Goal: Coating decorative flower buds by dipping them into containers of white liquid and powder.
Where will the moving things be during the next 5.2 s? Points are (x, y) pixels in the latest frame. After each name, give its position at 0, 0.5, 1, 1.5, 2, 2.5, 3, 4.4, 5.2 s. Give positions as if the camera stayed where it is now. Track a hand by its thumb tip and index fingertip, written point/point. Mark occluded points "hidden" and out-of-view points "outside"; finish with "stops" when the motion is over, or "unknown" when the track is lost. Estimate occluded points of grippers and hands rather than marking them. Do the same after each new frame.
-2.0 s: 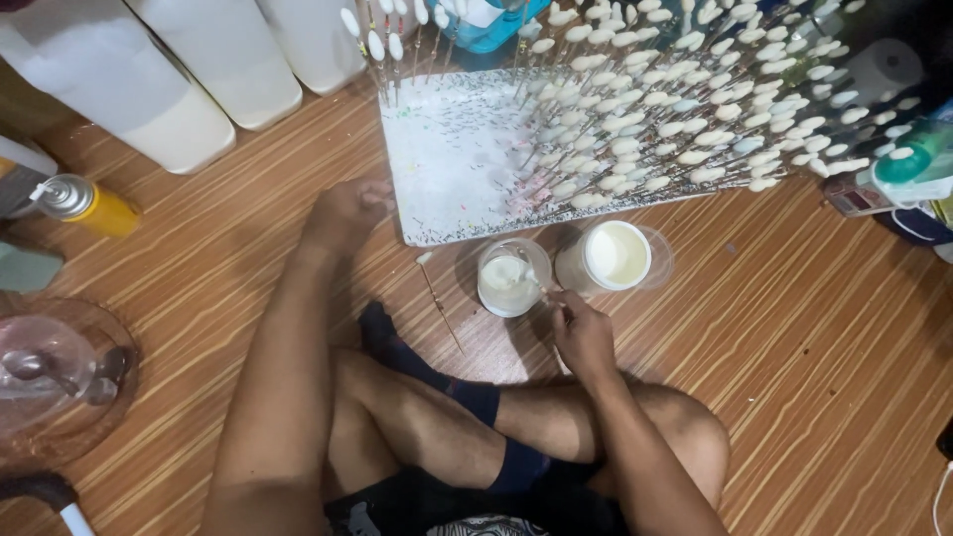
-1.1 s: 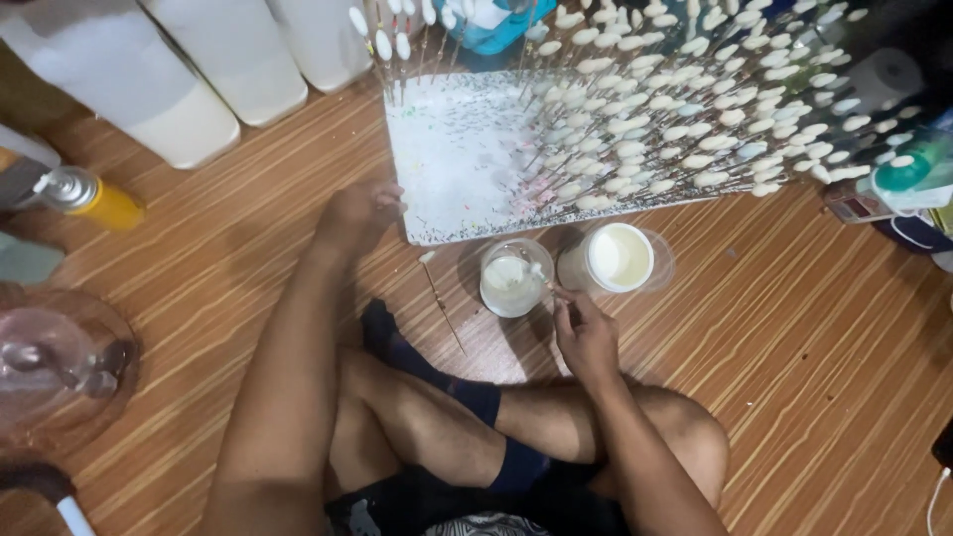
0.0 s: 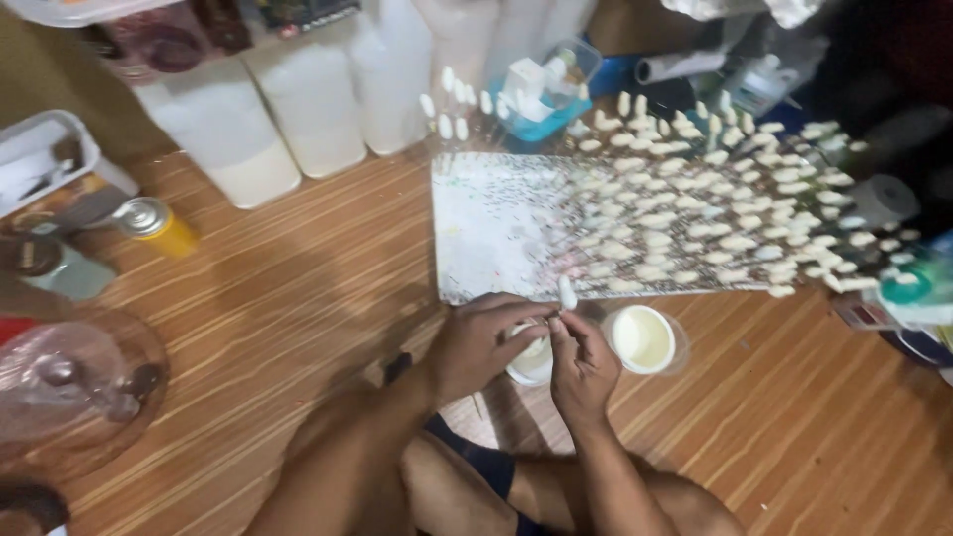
thin stem with white bud: (566, 311) (429, 191) (422, 139) (428, 147) (430, 150) stops
thin stem with white bud: (481, 417) (481, 417) (481, 417) (481, 417) (481, 417) (481, 417) (481, 417) (443, 334) (661, 385)
left hand: (541, 333)/(554, 309) (420, 192)/(424, 189) (422, 148)/(418, 140) (426, 151)/(424, 143) (427, 153)/(425, 146) (434, 155)/(432, 151) (433, 159)/(430, 155) (414, 219)/(410, 209) (566, 303)/(577, 302)
right hand: (552, 323)/(558, 313) (464, 247)/(483, 218) (468, 247)/(495, 217) (472, 248)/(497, 218) (470, 247)/(495, 217) (469, 247)/(494, 218) (468, 246)/(493, 218) (467, 329)/(466, 313) (625, 364)/(613, 341)

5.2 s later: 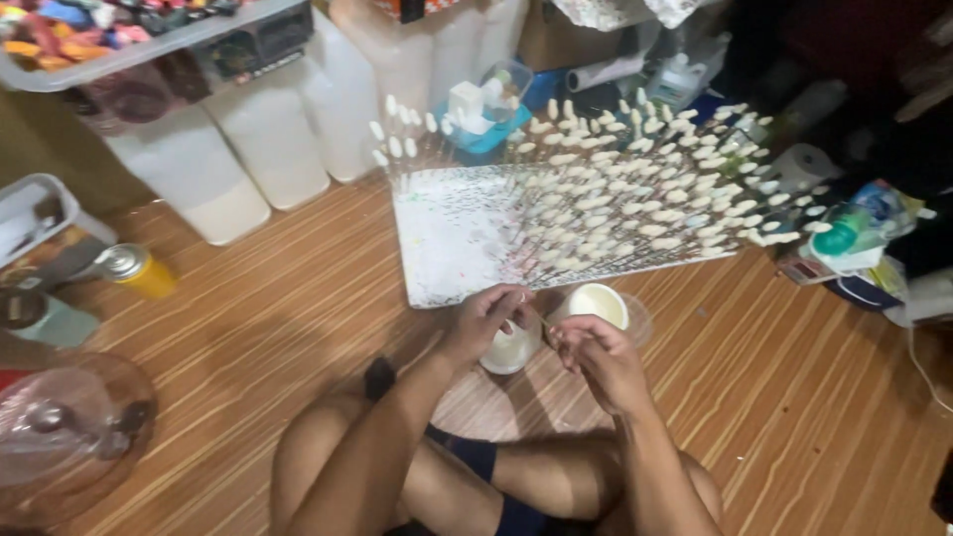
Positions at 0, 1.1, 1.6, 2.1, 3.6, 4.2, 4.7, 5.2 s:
thin stem with white bud: (548, 328) (628, 327) (625, 329) (626, 329) (649, 345) (648, 343) (665, 341) (650, 346)
left hand: (517, 295)/(529, 294) (592, 366)/(592, 351) (593, 368)/(593, 351) (591, 369)/(593, 355) (591, 348)/(593, 364) stops
right hand: (577, 343)/(564, 324) (642, 330)/(632, 341) (643, 334)/(633, 345) (646, 336)/(635, 348) (654, 377)/(645, 355) (652, 374)/(643, 351) (662, 376)/(658, 352) (657, 377)/(651, 353)

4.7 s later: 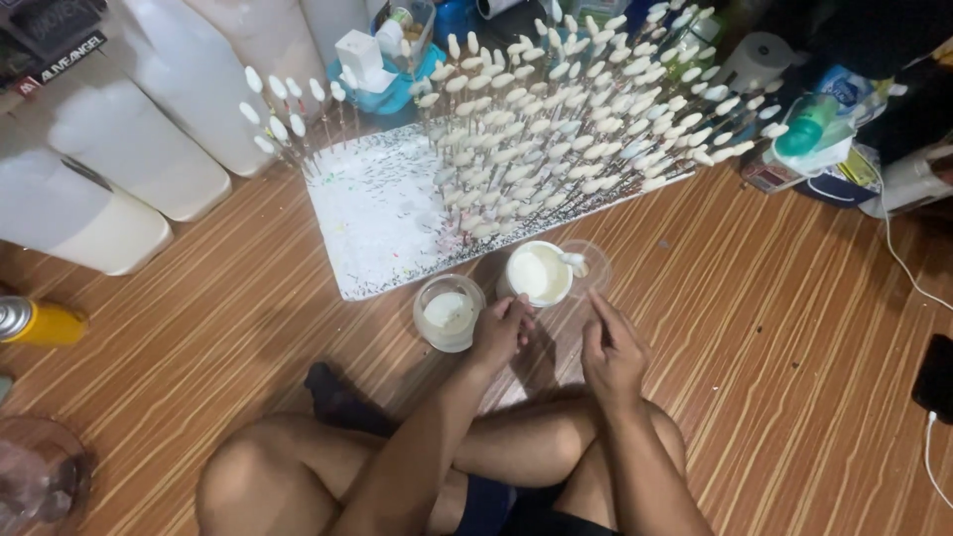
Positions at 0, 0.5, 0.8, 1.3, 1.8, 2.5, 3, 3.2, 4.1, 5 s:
thin stem with white bud: (585, 281) (571, 290) (567, 287) (562, 291) (587, 283) (569, 290) (562, 285) (545, 305) (455, 321) (460, 329)
left hand: (523, 298)/(531, 314) (523, 295)/(532, 311) (523, 294)/(533, 309) (523, 296)/(533, 312) (465, 282)/(478, 298) (382, 278)/(402, 291) (396, 283)/(412, 293) (391, 284)/(410, 293) (402, 303)/(398, 297) (397, 294)/(406, 312)
right hand: (591, 318)/(583, 293) (587, 319)/(576, 295) (583, 322)/(570, 295) (581, 321)/(568, 299) (600, 316)/(591, 293) (584, 315)/(575, 298) (583, 311)/(573, 297) (558, 322)/(553, 310) (475, 328)/(462, 325) (471, 334)/(466, 331)

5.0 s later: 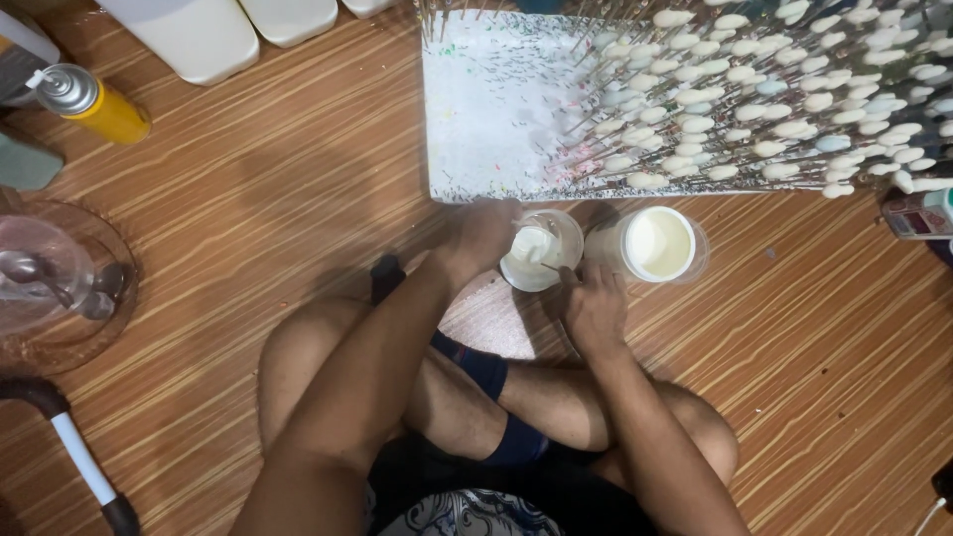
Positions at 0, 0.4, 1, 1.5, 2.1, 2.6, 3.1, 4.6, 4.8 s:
thin stem with white bud: (554, 268) (575, 266) (585, 264) (583, 262) (585, 259) (588, 261) (588, 260) (523, 3) outside
left hand: (516, 212)/(514, 233) (516, 217)/(517, 224) (517, 208)/(512, 222) (508, 215)/(512, 218) (509, 219)/(515, 216) (504, 220)/(514, 217) (513, 222)/(520, 218) (434, 115)/(427, 82) (440, 116)/(432, 83)
right hand: (565, 278)/(559, 272) (590, 290)/(584, 271) (593, 285)/(594, 278) (594, 285)/(598, 274) (599, 283)/(601, 277) (601, 282)/(600, 275) (597, 285)/(597, 276) (499, 25)/(508, 18) outside

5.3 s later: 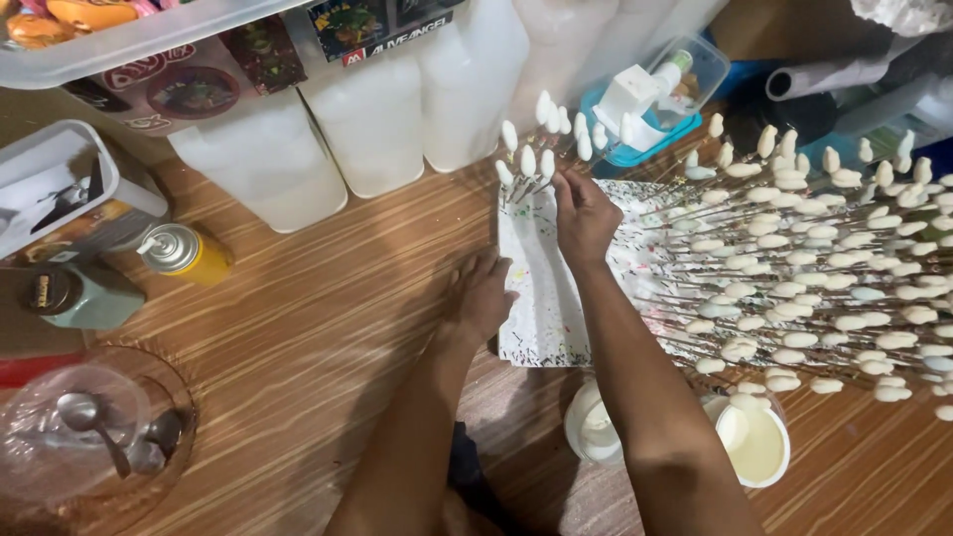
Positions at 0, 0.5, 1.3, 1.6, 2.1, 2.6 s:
left hand: (516, 294)/(507, 262) (516, 292)/(508, 261) (514, 291)/(506, 259) (517, 293)/(509, 259) (557, 312)/(560, 281) (646, 327)/(655, 306)
right hand: (554, 176)/(561, 171) (549, 181)/(553, 176) (544, 189)/(550, 178) (553, 204)/(566, 185) (608, 362)/(627, 339) (720, 435)/(736, 414)

